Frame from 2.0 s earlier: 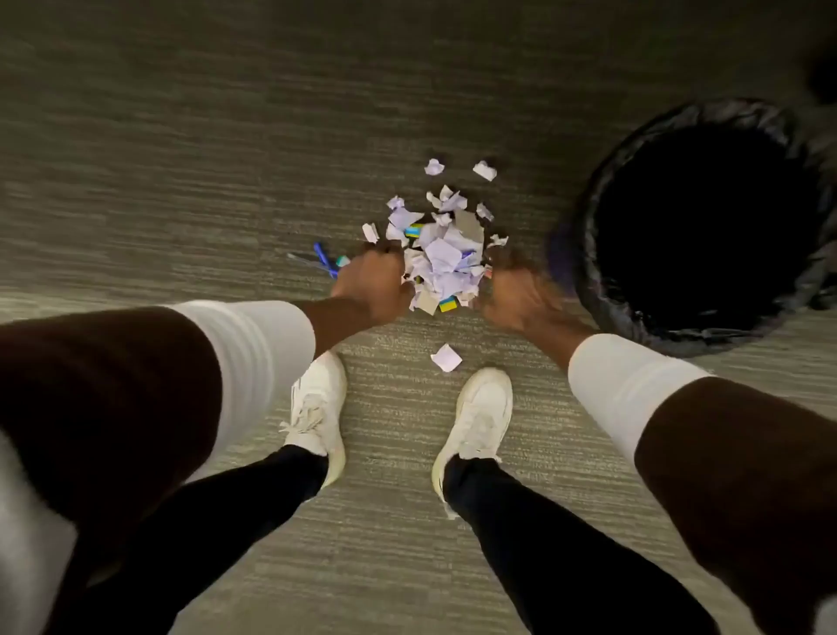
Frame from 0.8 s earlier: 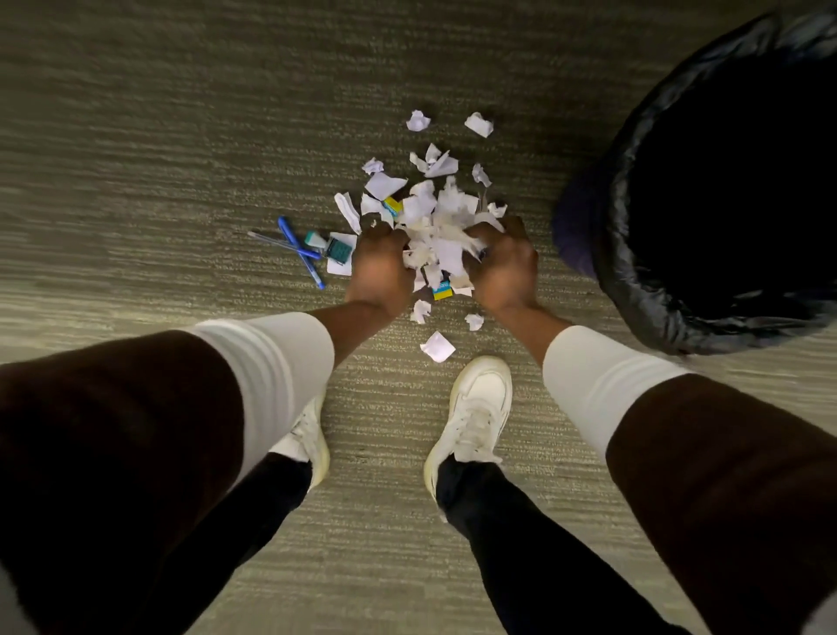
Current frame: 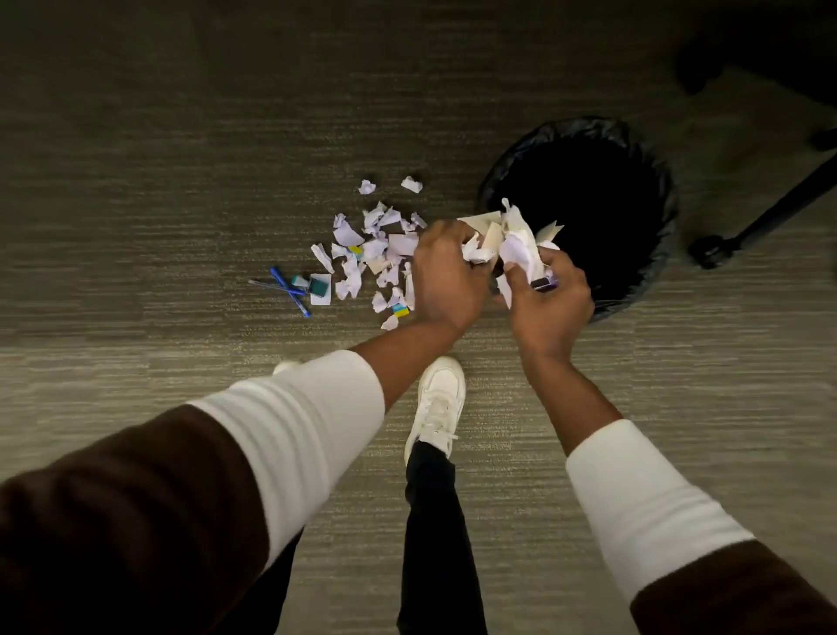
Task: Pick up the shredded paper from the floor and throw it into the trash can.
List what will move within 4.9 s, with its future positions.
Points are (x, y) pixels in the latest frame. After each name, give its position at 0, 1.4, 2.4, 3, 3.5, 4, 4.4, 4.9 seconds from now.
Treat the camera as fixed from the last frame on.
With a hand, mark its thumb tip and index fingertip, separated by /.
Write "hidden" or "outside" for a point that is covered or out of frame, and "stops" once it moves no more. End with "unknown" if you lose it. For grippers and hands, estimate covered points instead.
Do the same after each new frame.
handful of paper scraps: (349, 242) (349, 242) (358, 282) (478, 248) hidden hidden hidden hidden
handful of paper scraps: (399, 242) (399, 242) (408, 275) (531, 249) hidden hidden hidden hidden
handful of paper scraps: hidden hidden hidden hidden (415, 300) (415, 300) (415, 300) (397, 306)
left hand: (483, 259)/(472, 246) (362, 286)/(344, 221) (355, 292)/(354, 278) (476, 262)/(460, 258) (510, 283)/(498, 268) (366, 331)/(365, 313) (374, 297)/(400, 266) (369, 284)/(379, 281)
right hand: (512, 264)/(530, 251) (376, 284)/(387, 222) (391, 293)/(403, 278) (491, 261)/(522, 249) (538, 278)/(550, 258) (402, 349)/(441, 306) (372, 317)/(418, 270) (393, 315)/(392, 290)

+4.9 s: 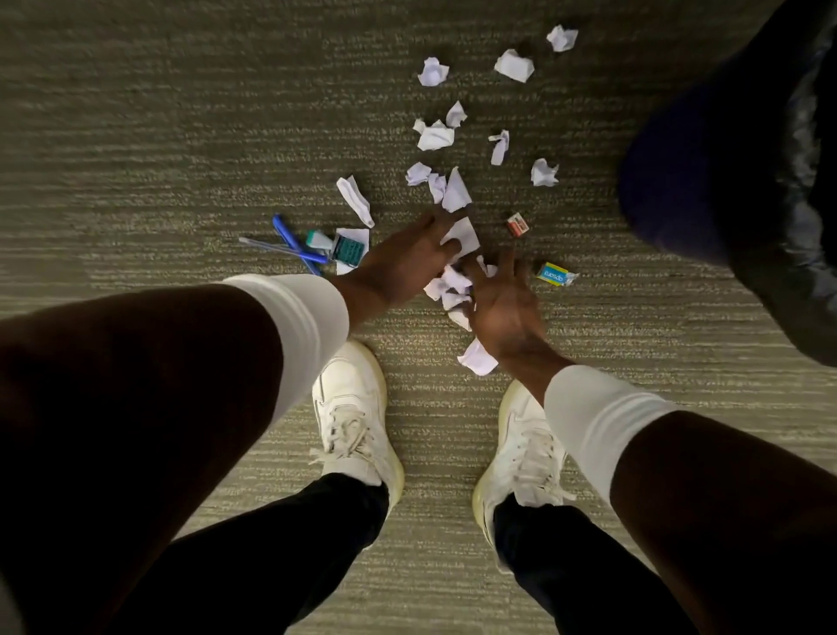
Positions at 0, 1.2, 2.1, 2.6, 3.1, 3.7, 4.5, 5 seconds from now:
handful of paper scraps: (459, 238) outside hidden hidden hidden hidden hidden hidden
handful of paper scraps: (471, 283) outside hidden hidden hidden hidden hidden hidden
crumpled white paper scraps: hidden (479, 289) (479, 289) (479, 289) (453, 322) (569, 389) hidden hidden
paper scraps with yellow-blue wrapper: (556, 275) (556, 275) (556, 275) (556, 275) (499, 351) (609, 357) (733, 270) (812, 214)
left hand: (433, 247)/(447, 243) outside (452, 297)/(434, 289) (457, 341)/(478, 271) (430, 324)/(462, 286) (490, 339)/(477, 322) outside (438, 396)/(427, 381)
right hand: (469, 299)/(468, 257) outside (508, 390)/(540, 334) (462, 381)/(501, 301) (502, 351)/(491, 332) (589, 362)/(590, 354) outside (532, 427)/(562, 351)

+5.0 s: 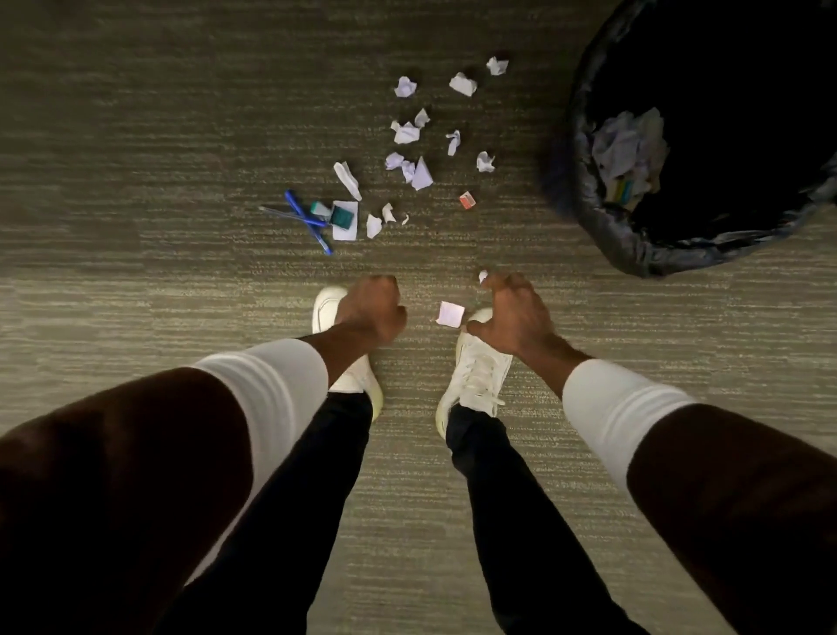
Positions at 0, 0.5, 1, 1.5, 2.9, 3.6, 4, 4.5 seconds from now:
small white paper scrap: hidden hidden (403, 299) (477, 238) hidden hidden hidden hidden
square white paper scrap: (450, 314) (450, 314) (444, 306) (523, 263) hidden hidden hidden hidden
crumpled white paper scrap: (485, 162) (485, 162) (485, 162) (485, 162) (485, 162) (485, 162) (485, 162) (482, 181)
left hand: (400, 308)/(394, 301) (380, 308)/(385, 281) (397, 301)/(403, 295) (480, 242)/(480, 236) (402, 235)/(402, 244) (341, 262)/(334, 252) (378, 256)/(355, 177) (359, 202)/(372, 190)
right hand: (462, 330)/(486, 282) (442, 327)/(464, 286) (455, 306)/(445, 299) (520, 268)/(526, 261) (482, 218)/(471, 201) (385, 258)/(412, 197) (429, 222)/(441, 142) (476, 182)/(475, 176)

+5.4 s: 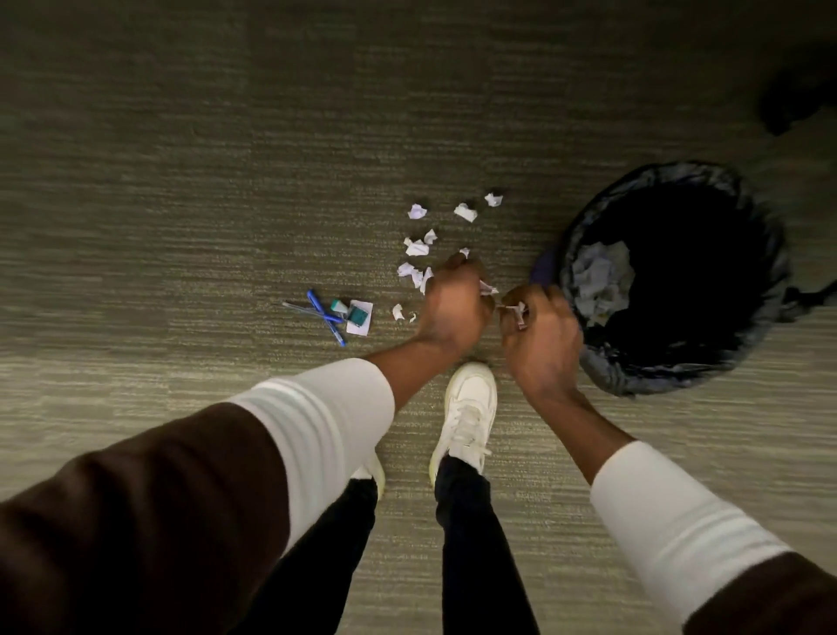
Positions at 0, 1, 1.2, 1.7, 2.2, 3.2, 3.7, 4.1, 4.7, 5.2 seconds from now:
flat white paper piece: (360, 318) (360, 318) (360, 318) (360, 318) (361, 313) (464, 305) (641, 290) hidden hidden hidden
crumpled white paper scraps: (416, 276) (416, 276) (416, 276) (416, 276) (402, 300) (485, 342) (647, 316) hidden hidden hidden
left hand: (480, 298)/(483, 283) (415, 322)/(409, 321) (374, 328)/(366, 328) (370, 320)/(340, 317) (371, 319)/(357, 319) (457, 327)/(451, 328) (638, 309)/(606, 291) (522, 320)/(519, 326) (418, 278)/(409, 253) (426, 262)/(432, 222)
right hand: (512, 315)/(514, 303) (448, 322)/(460, 293) (412, 327)/(430, 278) (391, 324)/(397, 270) (402, 306)/(401, 299) (480, 347)/(479, 334) (640, 311)/(650, 316) (619, 307)/(627, 295) (457, 288)/(469, 238) (449, 265)/(457, 204)

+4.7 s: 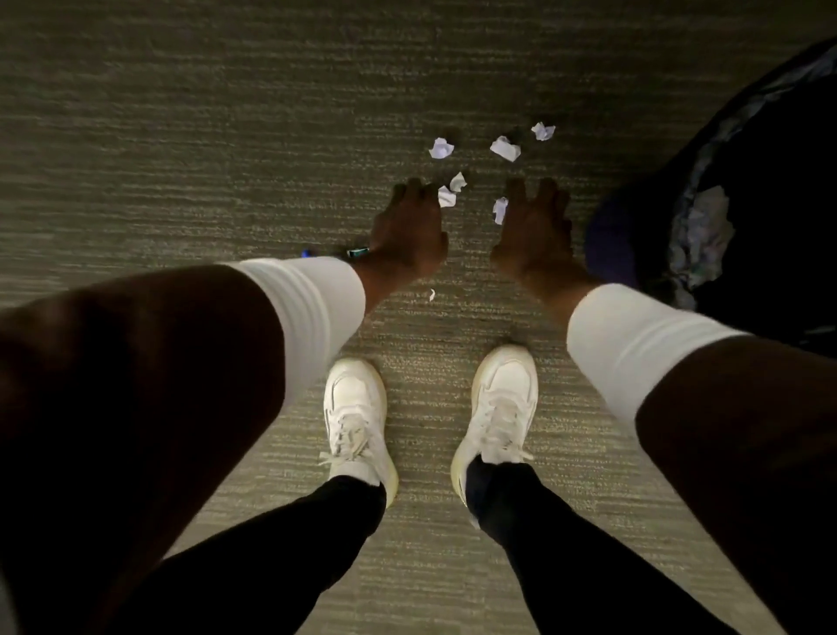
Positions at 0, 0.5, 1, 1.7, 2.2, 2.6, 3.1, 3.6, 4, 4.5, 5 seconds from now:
crumpled white paper scraps: (450, 192) (455, 184) (495, 203) (606, 253) (788, 268) hidden hidden hidden hidden hidden hidden
crumpled white paper scraps: (505, 149) (507, 151) (488, 233) (638, 299) (781, 284) hidden hidden hidden hidden hidden hidden
small printed paper scrap: (344, 278) (344, 278) (344, 278) (344, 278) (344, 278) (344, 278) (344, 278) (344, 278) (341, 278) (360, 292) (419, 339)
left hand: (443, 235)/(431, 202) (452, 216)/(461, 161) (425, 244)/(437, 238) (608, 263)/(605, 249) (801, 309)/(775, 265) (664, 334)/(673, 345) (396, 318)/(386, 326) (344, 288)/(322, 273) (344, 282)/(337, 280) (359, 295)/(356, 298) (408, 349)/(412, 351)
right hand: (496, 249)/(514, 180) (482, 221)/(495, 138) (499, 225)/(502, 221) (627, 308)/(613, 290) (795, 297)/(803, 277) (717, 318)/(701, 303) (467, 328)/(467, 326) (417, 294)/(430, 287) (425, 295)/(426, 289) (431, 308)/(429, 306) (483, 361)/(478, 355)

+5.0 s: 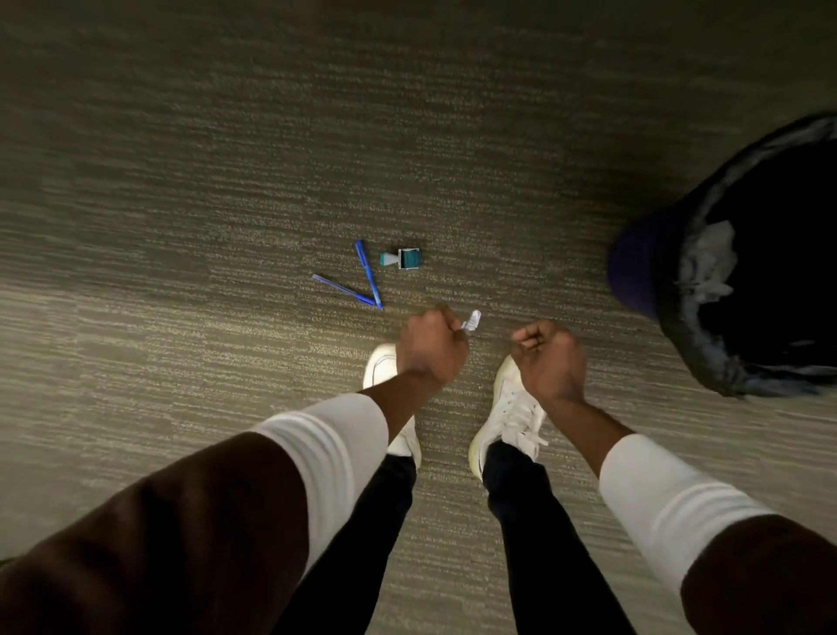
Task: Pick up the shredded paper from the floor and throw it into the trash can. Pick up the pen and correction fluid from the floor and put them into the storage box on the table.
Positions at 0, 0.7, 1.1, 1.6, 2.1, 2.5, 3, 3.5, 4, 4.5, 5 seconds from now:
blue pen: (369, 274) (369, 274) (369, 274) (369, 274) (369, 274) (369, 274) (369, 274) (369, 274) (369, 274) (380, 266) (420, 291)
clear pen with blue cap: (345, 289) (345, 289) (345, 289) (345, 289) (345, 289) (345, 289) (352, 293) (348, 288) (359, 262) (374, 261) (414, 286)
teal correction fluid bottle: (403, 259) (403, 259) (403, 259) (403, 259) (403, 259) (403, 259) (401, 262) (419, 268) (447, 281) (460, 290) (483, 295)
small printed paper scrap: (472, 321) outside hidden hidden hidden hidden hidden hidden hidden hidden hidden
left hand: (456, 331)/(461, 333) (751, 306)/(751, 306) (830, 301)/(780, 301) (620, 317)/(605, 323) (402, 316)/(391, 320) (356, 281)/(343, 295) (339, 299)/(342, 281) (333, 300)/(334, 286) (364, 271)/(351, 271) (382, 269)/(367, 266) (412, 299)/(414, 299)
right hand: (517, 348)/(515, 342) (777, 338)/(781, 328) (822, 321)/(816, 306) (665, 321)/(660, 313) (490, 312)/(479, 311) (420, 279)/(417, 257) (410, 279)/(405, 249) (416, 281)/(426, 261) (439, 294)/(454, 274) (453, 301)/(469, 283) (475, 310)/(493, 293)

